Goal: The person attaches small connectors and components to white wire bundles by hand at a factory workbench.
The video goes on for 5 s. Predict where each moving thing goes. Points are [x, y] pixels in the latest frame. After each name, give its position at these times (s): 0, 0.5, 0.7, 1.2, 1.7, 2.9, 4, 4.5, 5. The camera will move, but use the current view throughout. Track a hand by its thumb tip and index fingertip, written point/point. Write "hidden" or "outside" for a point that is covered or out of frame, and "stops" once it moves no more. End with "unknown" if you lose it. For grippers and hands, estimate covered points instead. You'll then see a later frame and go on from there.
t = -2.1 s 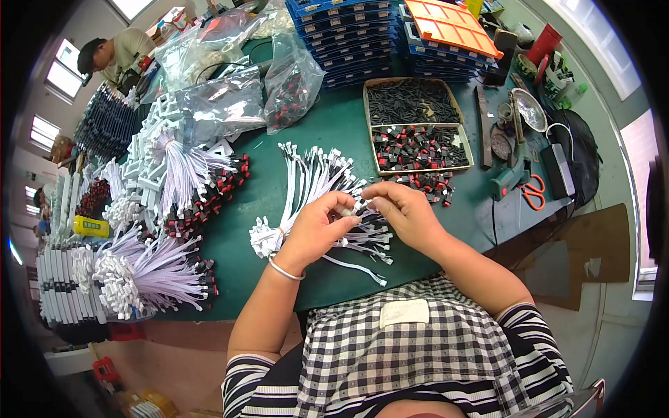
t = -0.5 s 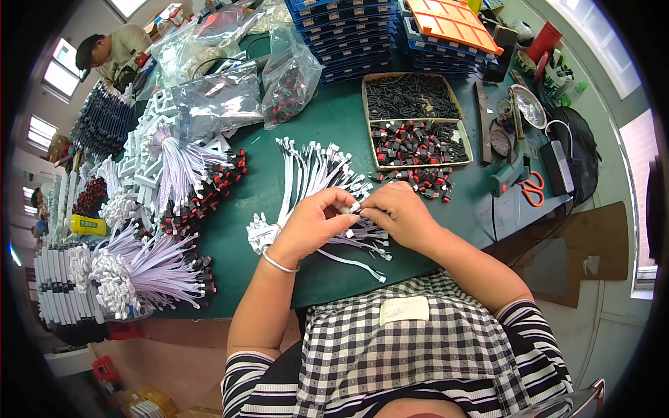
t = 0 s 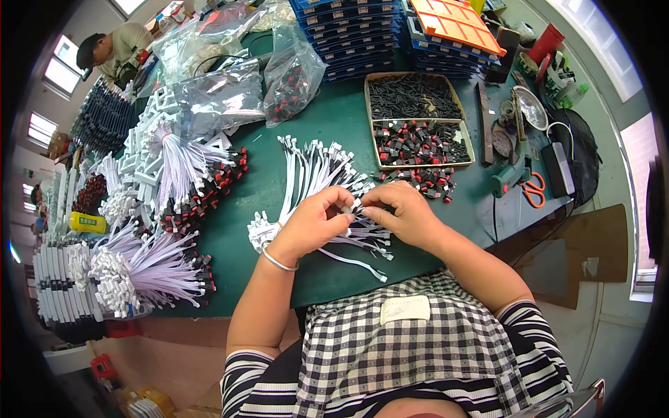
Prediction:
small black sleeve: hidden hidden hidden hidden hidden hidden [398, 202] [365, 203] [363, 205]
left hand: [352, 219]/[353, 207] [355, 219]/[354, 214] [351, 218]/[347, 216] [336, 203]/[333, 196] [351, 214]/[354, 205] [349, 218]/[352, 211] [354, 214]/[353, 210] unknown
right hand: [366, 212]/[365, 206] [364, 210]/[368, 210] [362, 210]/[366, 208] [363, 197]/[369, 196] [418, 117]/[415, 111] [428, 97]/[423, 91] [406, 205]/[400, 197] [372, 205]/[370, 199] [371, 205]/[370, 201]

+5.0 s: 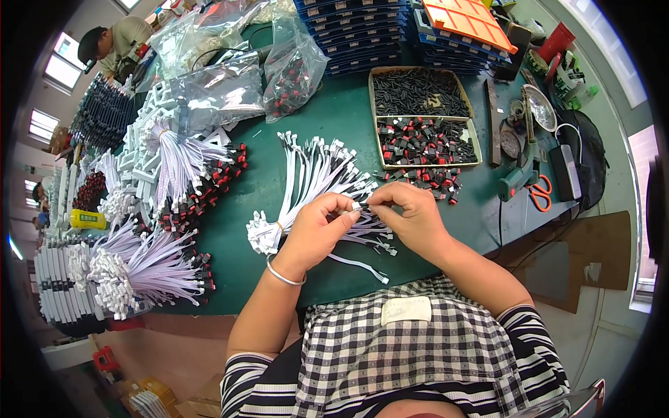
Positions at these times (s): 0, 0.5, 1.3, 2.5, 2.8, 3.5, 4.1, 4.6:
right hand: [374, 206]/[372, 201] [372, 209]/[372, 203] [361, 211]/[358, 190] [409, 180]/[414, 180] [442, 112]/[433, 104] [432, 95]/[428, 87] [436, 97]/[433, 93] [442, 101]/[438, 95]

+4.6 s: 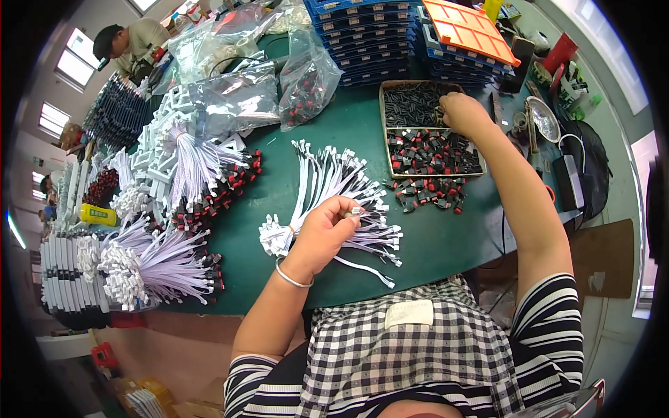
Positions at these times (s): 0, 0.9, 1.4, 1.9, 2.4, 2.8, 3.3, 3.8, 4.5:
right hand: [449, 113]/[446, 108] [377, 210]/[371, 193] [369, 217]/[365, 203] [439, 109]/[435, 94] [440, 108]/[438, 99] [444, 106]/[445, 102] [376, 218]/[365, 212] [377, 218]/[358, 197] [371, 226]/[374, 218]

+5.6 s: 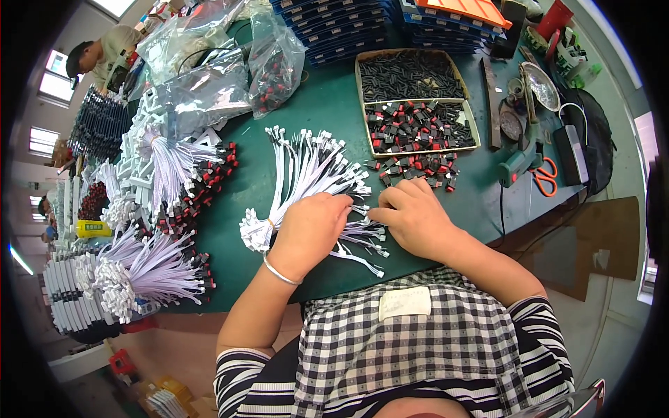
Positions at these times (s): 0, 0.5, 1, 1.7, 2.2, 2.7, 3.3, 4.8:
small black sleeve: hidden hidden hidden hidden hidden [407, 90] [368, 194] [351, 192]
left hand: [347, 213]/[349, 204] [348, 211]/[348, 208] [339, 218]/[340, 207] [338, 212]/[339, 197] [338, 212]/[346, 202] [342, 204]/[334, 203] [347, 205]/[344, 198] [343, 200]/[343, 198]
right hand: [390, 220]/[374, 216] [390, 202]/[371, 195] [422, 87]/[414, 80] [417, 76]/[415, 67] [425, 73]/[420, 67] [411, 87]/[416, 86] [375, 197]/[371, 193] [362, 193]/[360, 188]

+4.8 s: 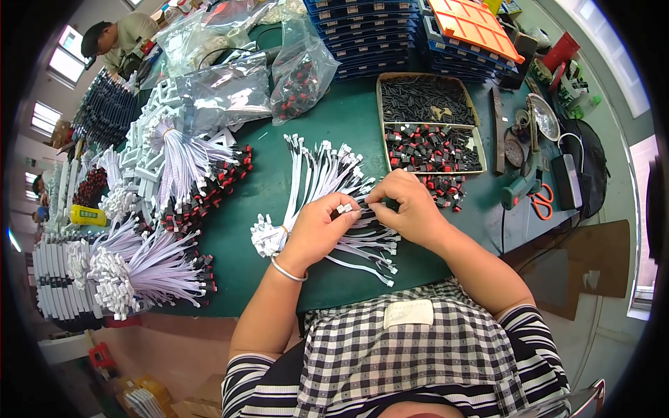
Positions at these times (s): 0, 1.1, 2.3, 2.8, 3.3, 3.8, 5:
right hand: [375, 207]/[373, 202] [357, 216]/[355, 207] [367, 201]/[363, 193] [375, 199]/[371, 192] [372, 200]/[364, 197] [376, 200]/[367, 197] [367, 219]/[367, 211]

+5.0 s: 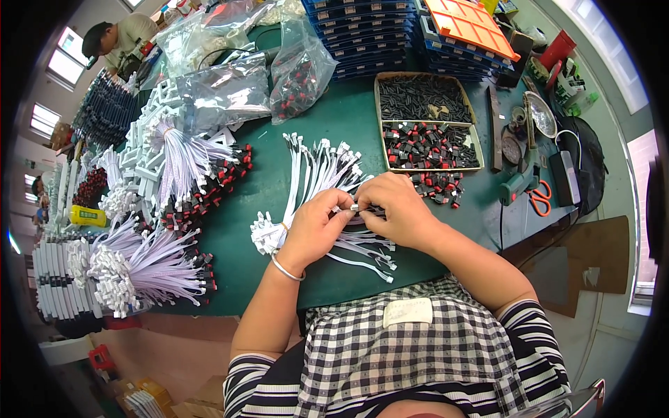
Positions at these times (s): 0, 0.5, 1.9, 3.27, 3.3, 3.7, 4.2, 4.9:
right hand: [367, 215]/[367, 208] [365, 211]/[366, 206] [405, 172]/[403, 164] [380, 199]/[375, 194] [378, 199]/[374, 194] [374, 198]/[371, 193] [372, 200]/[368, 196] [372, 201]/[369, 198]

